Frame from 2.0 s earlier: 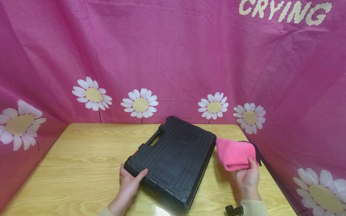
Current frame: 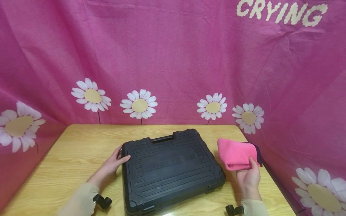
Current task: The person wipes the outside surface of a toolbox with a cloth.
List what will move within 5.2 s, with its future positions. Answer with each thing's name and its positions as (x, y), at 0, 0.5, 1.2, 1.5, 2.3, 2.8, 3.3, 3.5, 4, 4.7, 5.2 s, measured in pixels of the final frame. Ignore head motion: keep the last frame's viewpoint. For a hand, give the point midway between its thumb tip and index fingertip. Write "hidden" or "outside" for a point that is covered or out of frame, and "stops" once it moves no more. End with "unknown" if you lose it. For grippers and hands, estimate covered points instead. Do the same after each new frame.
left hand: (130, 148) (133, 159) (134, 162) (133, 159) (133, 155) (133, 157) (132, 161) unknown

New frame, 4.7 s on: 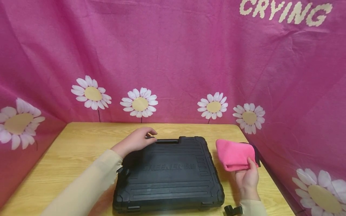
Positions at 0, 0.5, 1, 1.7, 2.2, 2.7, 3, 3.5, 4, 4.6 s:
black plastic toolbox: (169, 172) (169, 172) (169, 172) (168, 172) (168, 172) (168, 171) (169, 170) (169, 164) (169, 154) (173, 144)
left hand: (160, 137) (170, 135) (170, 140) (165, 140) (164, 139) (164, 140) (166, 136) (167, 127) (167, 118) (167, 115)

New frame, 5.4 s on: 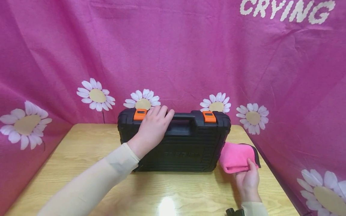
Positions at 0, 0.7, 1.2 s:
left hand: (170, 117) (180, 125) (179, 124)

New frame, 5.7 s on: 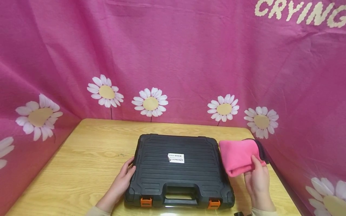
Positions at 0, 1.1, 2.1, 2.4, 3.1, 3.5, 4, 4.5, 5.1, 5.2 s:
pink cloth with black trim: (241, 156) (173, 136) (158, 136) (156, 141) (160, 161) (160, 173) (161, 175) (160, 164) (164, 147) (165, 144)
right hand: (249, 149) (174, 137) (152, 143) (152, 149) (154, 170) (152, 186) (155, 188) (157, 172) (164, 155) (164, 150)

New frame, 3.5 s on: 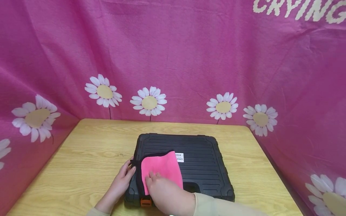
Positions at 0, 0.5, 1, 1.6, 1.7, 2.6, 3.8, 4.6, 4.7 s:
pink cloth with black trim: (159, 172) (160, 174) (159, 163) (163, 146) (165, 143) (167, 138) (173, 170) (173, 167) (173, 165)
right hand: (152, 185) (154, 187) (157, 171) (163, 154) (164, 150) (168, 145) (170, 180) (171, 176) (172, 173)

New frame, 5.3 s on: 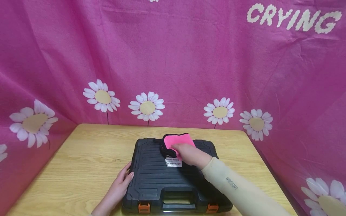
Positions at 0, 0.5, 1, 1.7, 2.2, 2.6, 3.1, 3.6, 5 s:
pink cloth with black trim: (178, 146) (182, 139) (183, 148) (186, 164) (189, 171) (191, 178) (193, 160) (198, 146) (205, 151)
right hand: (175, 151) (179, 143) unknown

